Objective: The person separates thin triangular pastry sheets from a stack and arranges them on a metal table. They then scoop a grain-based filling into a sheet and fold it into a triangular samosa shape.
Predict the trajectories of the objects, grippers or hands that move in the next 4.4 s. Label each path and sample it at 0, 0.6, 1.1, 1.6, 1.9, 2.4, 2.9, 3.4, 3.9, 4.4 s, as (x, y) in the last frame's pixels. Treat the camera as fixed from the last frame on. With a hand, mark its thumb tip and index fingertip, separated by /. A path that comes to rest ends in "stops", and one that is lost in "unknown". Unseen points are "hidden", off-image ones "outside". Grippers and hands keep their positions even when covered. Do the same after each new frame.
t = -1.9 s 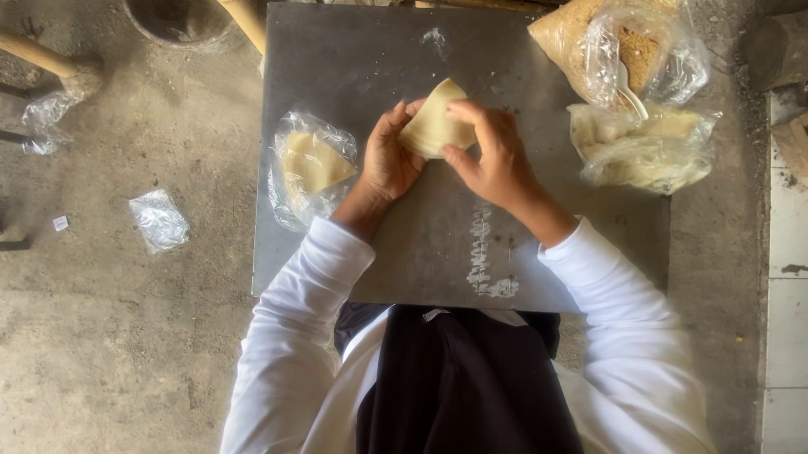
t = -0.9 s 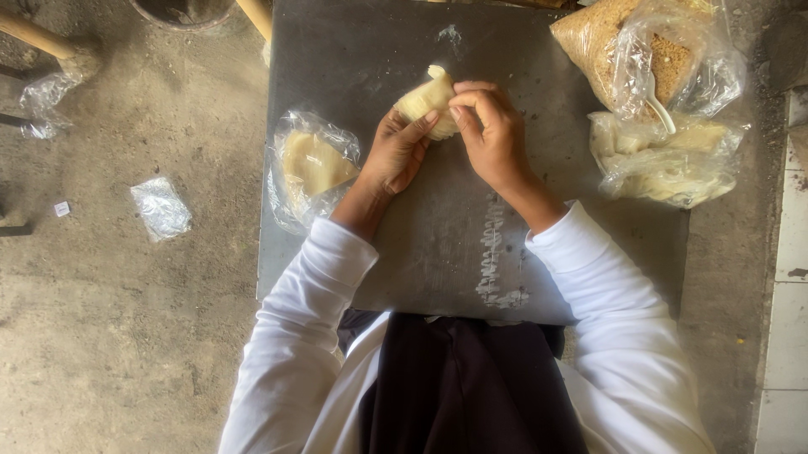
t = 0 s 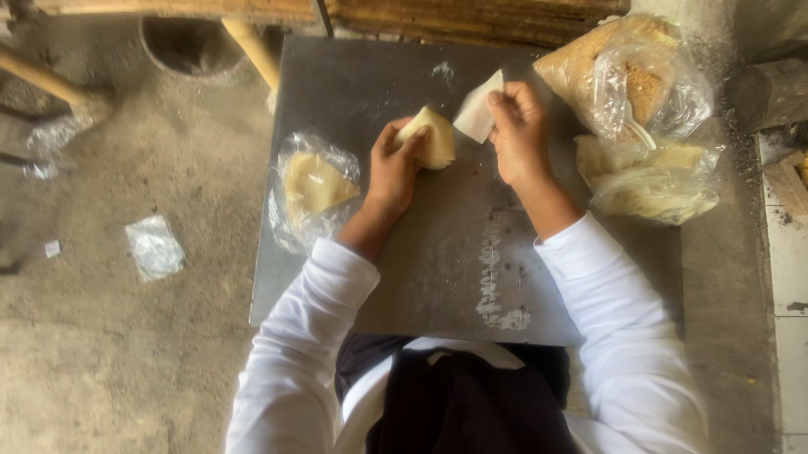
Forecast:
stack of triangular pastry sheets: (429, 137) (410, 138) (400, 148) (407, 144) (408, 141) (412, 151) (395, 145) (399, 143) (398, 141) (405, 135)
thin triangular pastry sheet: (478, 110) (432, 91) (416, 133) (421, 150) (421, 150) (421, 150) (421, 150) (421, 150) hidden hidden
thin triangular pastry sheet: hidden hidden hidden hidden hidden (424, 138) (497, 87) (443, 120) (428, 117) (422, 121)
left hand: (425, 123)/(422, 114) (400, 122)/(396, 117) (389, 128)/(385, 122) (404, 142)/(403, 111) (413, 139)/(410, 112) (411, 137)/(407, 120) (386, 125)/(381, 115) (389, 124)/(385, 115) (388, 124)/(383, 116) (391, 133)/(392, 110)
right hand: (485, 85)/(486, 85) (427, 95)/(427, 91) (411, 120)/(407, 113) (412, 149)/(408, 126) (415, 149)/(413, 127) (417, 130)/(416, 128) (498, 43)/(496, 48) (433, 117)/(423, 108) (417, 128)/(410, 123) (426, 108)/(423, 95)

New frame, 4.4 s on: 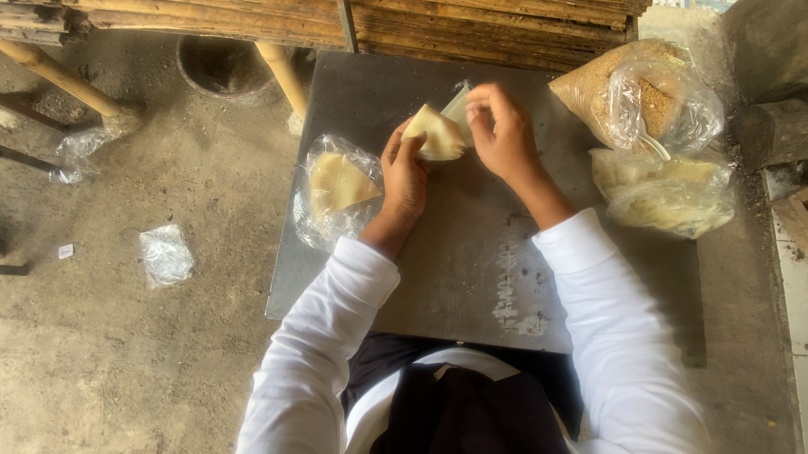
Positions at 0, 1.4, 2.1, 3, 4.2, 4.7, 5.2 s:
stack of triangular pastry sheets: (434, 134) (430, 147) (423, 145) (420, 141) (435, 129) (443, 140) (442, 145)
thin triangular pastry sheet: hidden (467, 127) (496, 117) (457, 115) (463, 112) stops
left hand: (421, 130)/(423, 110) (430, 121)/(426, 119) (417, 116)/(413, 117) (410, 116)/(409, 115) (435, 131)/(436, 110) (450, 133)/(446, 116) (451, 135)/(441, 121)
right hand: (459, 104)/(457, 91) (464, 103)/(465, 101) (497, 93)/(496, 94) (447, 131)/(446, 128) (450, 139)/(454, 116) (460, 139)/(462, 126) (460, 140)/(459, 134)

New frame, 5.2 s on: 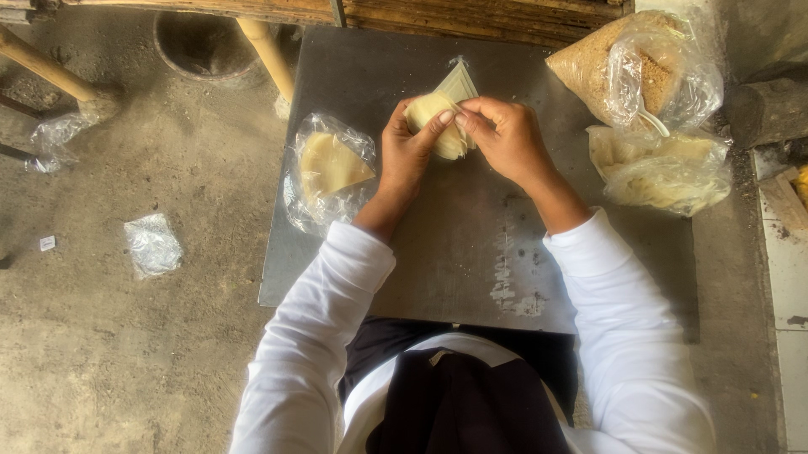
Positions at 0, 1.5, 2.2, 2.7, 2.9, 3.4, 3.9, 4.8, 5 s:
stack of triangular pastry sheets: (438, 122) (413, 108) (415, 108) (431, 114) (439, 117) (405, 104) (409, 107) (422, 110) (433, 115)
thin triangular pastry sheet: hidden hidden hidden (448, 108) (465, 104) (516, 78) (462, 114) (458, 126) (458, 126)
left hand: (448, 112)/(437, 98) (402, 89)/(402, 79) (406, 93)/(408, 82) (434, 103)/(434, 89) (441, 105)/(442, 86) (397, 86)/(394, 72) (400, 90)/(400, 79) (416, 94)/(414, 80) (443, 109)/(436, 96)
right hand: (457, 117)/(455, 111) (454, 120)/(451, 111) (447, 141)/(446, 132) (453, 121)/(459, 113) (466, 101)/(469, 100) (522, 53)/(515, 52) (450, 127)/(445, 118) (456, 122)/(459, 113) (445, 128)/(454, 110)

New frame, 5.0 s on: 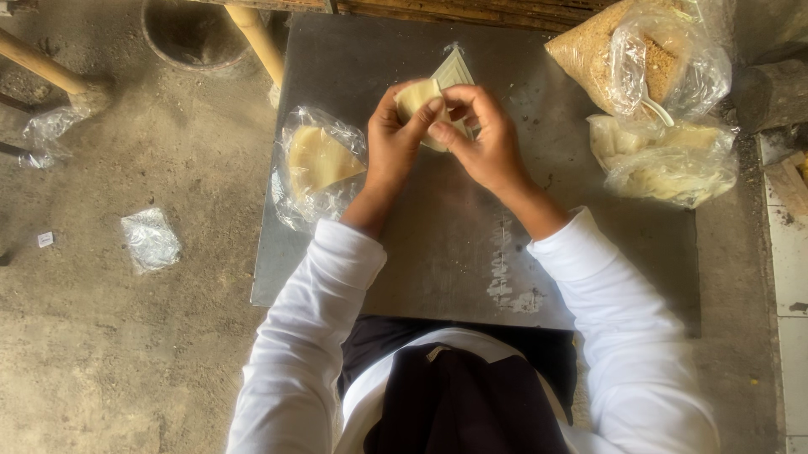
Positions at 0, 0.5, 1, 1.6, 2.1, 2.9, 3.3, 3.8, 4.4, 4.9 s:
stack of triangular pastry sheets: (423, 107) (413, 108) (399, 101) (398, 101) (414, 95) (429, 105) (434, 110) (436, 112) (440, 115) (433, 116)
thin triangular pastry sheet: hidden (500, 81) (457, 125) (449, 119) (444, 150) stops
left hand: (434, 100)/(427, 86) (412, 86)/(410, 82) (386, 79)/(387, 73) (388, 79)/(389, 76) (404, 90)/(405, 72) (440, 107)/(438, 91) (440, 105)/(438, 88) (440, 110)/(438, 87) (440, 110)/(439, 89) (434, 110)/(433, 100)
right hand: (436, 121)/(445, 101) (509, 61)/(511, 58) (460, 108)/(455, 105) (435, 144)/(431, 135) (465, 119)/(463, 114) (447, 121)/(454, 108) (454, 111)/(457, 107) (454, 113)/(458, 106) (460, 106)/(461, 107) (444, 123)/(452, 114)

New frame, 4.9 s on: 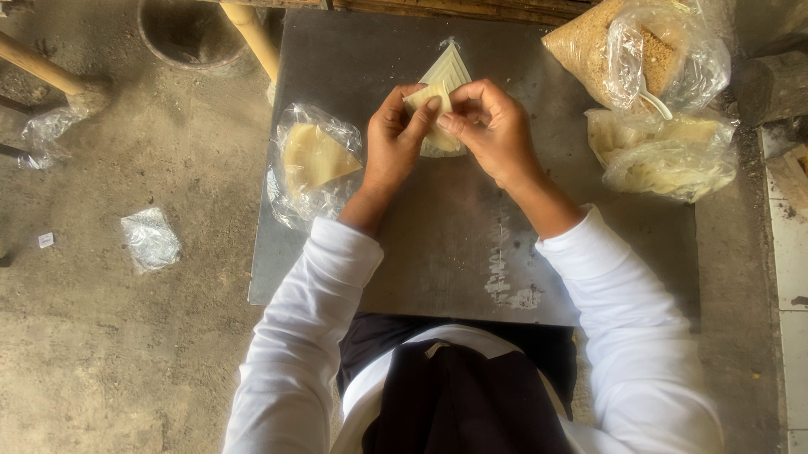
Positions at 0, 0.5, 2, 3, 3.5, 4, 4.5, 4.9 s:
stack of triangular pastry sheets: (432, 111) (423, 110) (397, 91) (435, 119) (398, 94) stops
thin triangular pastry sheet: hidden (475, 91) (441, 129) (439, 149) (439, 149) (439, 149) (439, 149) hidden
thin triangular pastry sheet: hidden hidden hidden (462, 98) (502, 84) (503, 98) (548, 81) (438, 145)
left hand: (433, 105)/(432, 95) (414, 91)/(417, 85) (382, 79)/(384, 70) (437, 103)/(438, 94) (386, 76)/(387, 66) stops
right hand: (443, 117)/(451, 108) (489, 74)/(489, 77) (425, 163)/(421, 149) (465, 104)/(464, 102) (521, 65)/(519, 60) (530, 76)/(529, 78) (554, 50)/(553, 55) (446, 127)/(445, 123)

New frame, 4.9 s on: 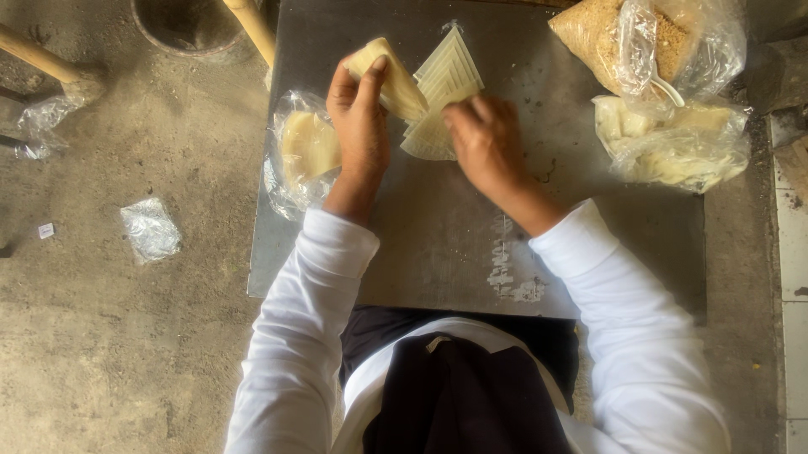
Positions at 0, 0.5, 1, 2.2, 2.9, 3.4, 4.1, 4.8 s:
stack of triangular pastry sheets: (391, 78) (391, 75) (392, 75) (438, 104) (436, 106) (408, 86) (393, 76) (399, 76)
thin triangular pastry sheet: (436, 131) (433, 127) (433, 127) (434, 153) (434, 153) (434, 153) hidden hidden
thin triangular pastry sheet: hidden hidden hidden (466, 91) (461, 102) (531, 74) (431, 138) (432, 142)
left hand: (378, 61)/(377, 51) (376, 60)/(377, 52) (379, 60)/(379, 54) (445, 95)/(446, 84) (446, 99)/(443, 87) (398, 74)/(401, 59) (378, 66)/(376, 49) (383, 66)/(382, 52)
right hand: (444, 112)/(443, 108) (426, 154)/(420, 145) (423, 162)/(419, 152) (468, 100)/(465, 91) (469, 101)/(467, 98) (549, 45)/(550, 46) (427, 167)/(426, 156) (423, 178)/(422, 167)

